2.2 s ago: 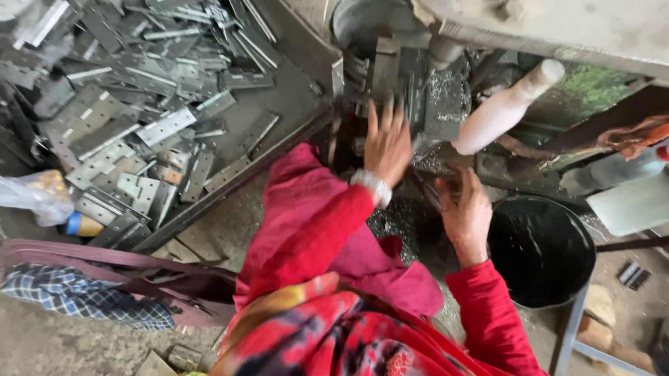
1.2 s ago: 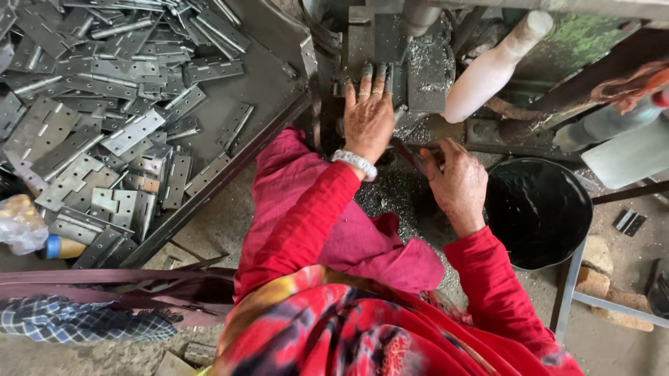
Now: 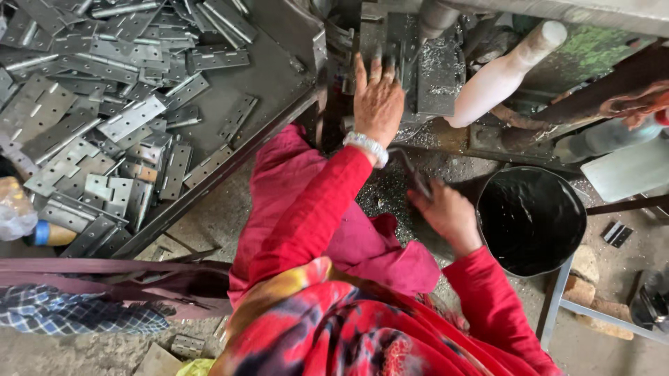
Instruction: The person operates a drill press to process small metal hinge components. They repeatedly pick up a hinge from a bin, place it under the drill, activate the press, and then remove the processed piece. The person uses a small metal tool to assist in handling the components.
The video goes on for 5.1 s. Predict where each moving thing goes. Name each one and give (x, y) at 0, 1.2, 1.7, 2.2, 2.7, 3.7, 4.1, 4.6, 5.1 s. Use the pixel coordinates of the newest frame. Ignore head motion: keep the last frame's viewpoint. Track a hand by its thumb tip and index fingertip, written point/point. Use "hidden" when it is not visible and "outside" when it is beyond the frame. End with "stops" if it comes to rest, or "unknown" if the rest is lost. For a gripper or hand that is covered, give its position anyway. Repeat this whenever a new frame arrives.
bent metal lever with pipe handle: (411, 172) (410, 160) (400, 146) (400, 147) (408, 149) (411, 176) (426, 192) (410, 172) (412, 126)
steel butt hinge: (237, 118) hidden (237, 110) (239, 104) (427, 129) (426, 162) (433, 159) (391, 139) (362, 155)
steel butt hinge: (401, 48) (390, 40) stops
left hand: (402, 88)/(392, 75) (261, 108)/(262, 95) (230, 116)/(226, 101) (231, 106)/(227, 91) (431, 137)/(431, 115) (423, 152)/(428, 142) (416, 153)/(423, 148) (375, 146)/(383, 134) (365, 154)/(369, 151)
right hand: (413, 192)/(433, 186) (426, 159)/(442, 147) (418, 142)/(431, 130) (415, 148)/(427, 138) (421, 165)/(445, 121) (429, 172)/(426, 141) (449, 164)/(438, 145) (393, 172)/(410, 132) (363, 177)/(369, 150)

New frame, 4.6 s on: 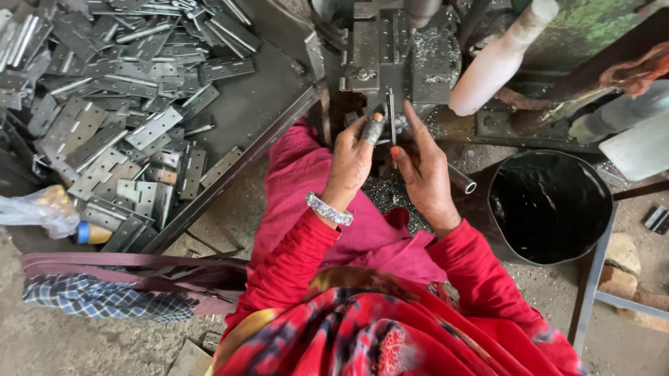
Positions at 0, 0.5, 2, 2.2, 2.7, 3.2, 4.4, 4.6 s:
bent metal lever with pipe handle: (414, 153) (413, 111) stops
steel butt hinge: (392, 117) (367, 136) (321, 164) (294, 170) (254, 113) (275, 135) (308, 177) (308, 176)
left hand: (378, 126)/(385, 117) (369, 137)/(373, 135) (324, 170)/(328, 162) (297, 173)/(301, 165) (265, 181)/(274, 170) (267, 180)/(279, 171) (292, 182)/(296, 172) (294, 182)/(301, 172)
right hand: (395, 148)/(409, 109) (368, 156)/(372, 131) (327, 197)/(329, 152) (307, 198)/(311, 167) (262, 137)/(262, 128) (276, 153)/(278, 158) (311, 198)/(312, 196) (310, 197)/(312, 190)

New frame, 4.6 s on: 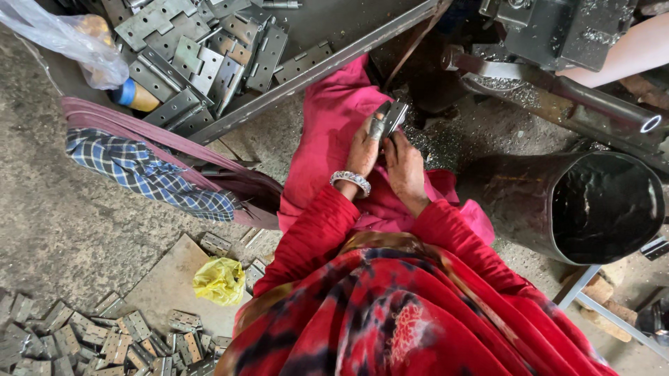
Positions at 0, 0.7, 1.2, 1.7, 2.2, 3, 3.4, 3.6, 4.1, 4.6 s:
bent metal lever with pipe handle: (554, 84) (554, 84) (554, 84) (554, 84) (554, 84) (554, 84) (567, 87) (558, 90) (565, 100) (535, 116)
steel butt hinge: (394, 119) (398, 120) (401, 117) (400, 119) (398, 123) (418, 133) (534, 41) (545, 24) (563, 7) (543, 31)
left hand: (380, 121)/(384, 113) (395, 126)/(397, 110) (399, 125)/(399, 107) (398, 124)/(397, 106) (389, 124)/(387, 111) (406, 125)/(409, 118) (512, 36)/outside (522, 77)/(551, 31) (532, 22)/outside (540, 67)/(546, 22)
right hand: (389, 143)/(391, 135) (384, 144)/(396, 128) (389, 144)/(394, 130) (393, 149)/(399, 127) (402, 151)/(399, 134) (443, 138)/(435, 133) (624, 65)/(639, 64) (598, 81)/(603, 89) (608, 95)/(609, 94) (556, 129)/(561, 129)

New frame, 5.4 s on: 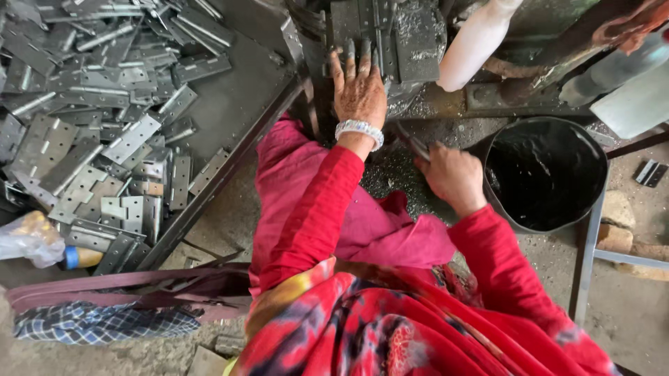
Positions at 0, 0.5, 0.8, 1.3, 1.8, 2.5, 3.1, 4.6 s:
bent metal lever with pipe handle: (412, 143) (415, 142) (417, 149) (412, 150) (407, 148) (422, 110) (410, 126) (403, 118)
steel butt hinge: (377, 54) (381, 48) (387, 37) (380, 27) (384, 23) (391, 18) (373, 51) (381, 53)
left hand: (385, 74)/(373, 53) (385, 72)/(378, 56) (384, 67)/(380, 51) (382, 57)/(375, 46) (374, 47)/(371, 37) (393, 47)/(393, 33) (378, 93)/(378, 69) (382, 86)/(373, 56)
right hand: (417, 162)/(437, 159) (422, 159)/(444, 162) (415, 168)/(434, 169) (416, 169)/(433, 170) (417, 165)/(432, 156) (435, 108)/(450, 107) (423, 115)/(439, 114) (412, 120)/(431, 119)

